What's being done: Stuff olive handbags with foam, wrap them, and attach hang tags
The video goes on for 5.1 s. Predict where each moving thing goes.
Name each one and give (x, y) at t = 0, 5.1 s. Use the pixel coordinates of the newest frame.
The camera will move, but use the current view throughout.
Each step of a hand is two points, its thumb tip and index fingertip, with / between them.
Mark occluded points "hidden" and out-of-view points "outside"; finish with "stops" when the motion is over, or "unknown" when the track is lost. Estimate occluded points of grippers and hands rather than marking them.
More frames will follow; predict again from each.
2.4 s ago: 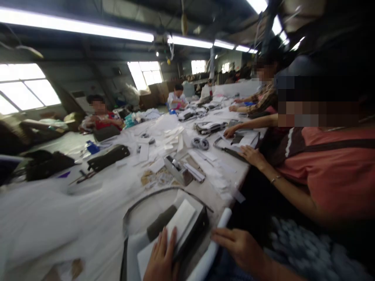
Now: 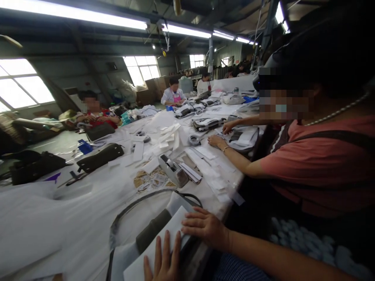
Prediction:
olive handbag with white foam wrapping: (161, 242) (124, 239)
left hand: (167, 259)/(179, 235) (129, 275)/(104, 265)
right hand: (192, 233)/(182, 230) (166, 204)/(159, 192)

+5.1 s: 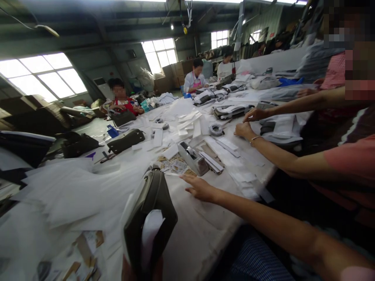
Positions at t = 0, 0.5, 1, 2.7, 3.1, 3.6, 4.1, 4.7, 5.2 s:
olive handbag with white foam wrapping: (149, 215) (152, 216) (159, 213) (159, 216) (173, 218) (169, 228) (170, 243) (169, 243) (173, 238)
rolled white foam insert: (151, 233) (155, 228) (162, 225) (168, 224) (193, 219) (193, 218) hidden hidden hidden
left hand: (155, 247)/(134, 233) (153, 246)/(128, 236) (160, 243)/(140, 227) (162, 245)/(142, 237) (175, 242)/(169, 229) (179, 242)/(175, 226) (187, 247)/(190, 228) (197, 252)/(194, 228) (203, 247)/(199, 226)
right hand: (186, 190)/(179, 178) (225, 226)/(217, 212) (219, 221)/(213, 219) (184, 210)/(179, 191) (213, 198)/(204, 193) (199, 243)/(194, 223) (211, 232)/(193, 222) (213, 226)/(197, 223) (184, 202)/(184, 203)

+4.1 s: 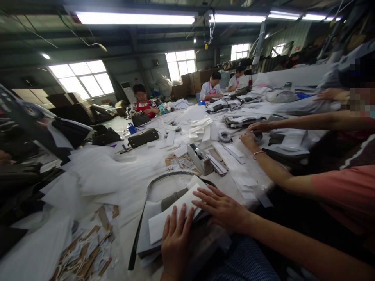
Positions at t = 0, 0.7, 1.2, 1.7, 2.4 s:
left hand: (186, 227)/(191, 211) (194, 232)/(194, 213) (199, 231)/(198, 213) stops
right hand: (207, 217)/(194, 205) (210, 216)/(197, 210) (187, 191)/(187, 193) (178, 176)/(181, 171) unknown

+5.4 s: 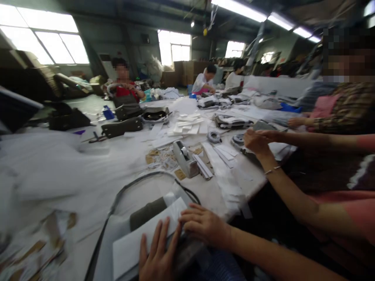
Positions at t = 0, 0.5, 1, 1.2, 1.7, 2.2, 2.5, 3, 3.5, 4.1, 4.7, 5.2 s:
olive handbag with white foam wrapping: (149, 238) (148, 252) (147, 244) (146, 245) (150, 238) (151, 234) (152, 238) (153, 234) (148, 239) (146, 237) stops
clear plastic band: hidden hidden (193, 250) (181, 220) (177, 217) (178, 217) (179, 216) (178, 216) (176, 216) (174, 212) (178, 214) (179, 213)
left hand: (164, 250)/(180, 227) (176, 247)/(182, 225) (187, 238)/(183, 224) (186, 239)/(184, 225) (183, 237)/(184, 225) (183, 238)/(184, 224) (184, 237)/(184, 224) (184, 237)/(185, 224) (181, 236)/(182, 226) (180, 240)/(183, 221) stops
right hand: (187, 238)/(183, 232) (186, 239)/(182, 231) (193, 245)/(184, 234) (179, 223)/(173, 217) (166, 207)/(165, 203) (213, 253)/(202, 254) (209, 267)/(199, 272) (214, 274)/outside (178, 213)/(177, 216) (174, 211)/(177, 201) (184, 149)/(186, 155) (188, 151)/(189, 158)

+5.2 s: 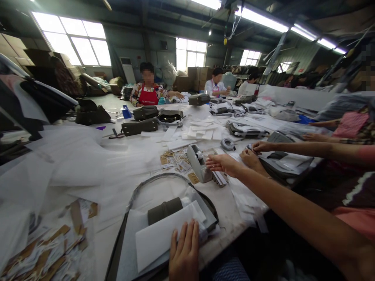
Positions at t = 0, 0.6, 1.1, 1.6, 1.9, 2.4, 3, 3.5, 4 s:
right hand: (207, 156)/(207, 163) (210, 175)/(212, 180) (216, 219)/(215, 222) (198, 222)/(199, 218) (192, 223)/(195, 216) (192, 217)/(193, 208) (182, 197)/(183, 190) (190, 218)/(178, 199) (193, 223)/(186, 209)

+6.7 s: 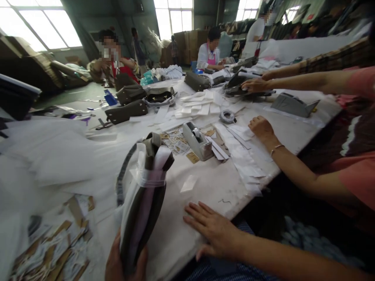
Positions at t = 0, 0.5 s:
olive handbag with white foam wrapping: (142, 203) (131, 199)
rolled white foam insert: (146, 205) (131, 205)
clear plastic band: (148, 178) (136, 173)
left hand: (138, 244)/(114, 236) (128, 243)/(97, 241)
right hand: (196, 261)/(183, 218) (163, 183)/(164, 166)

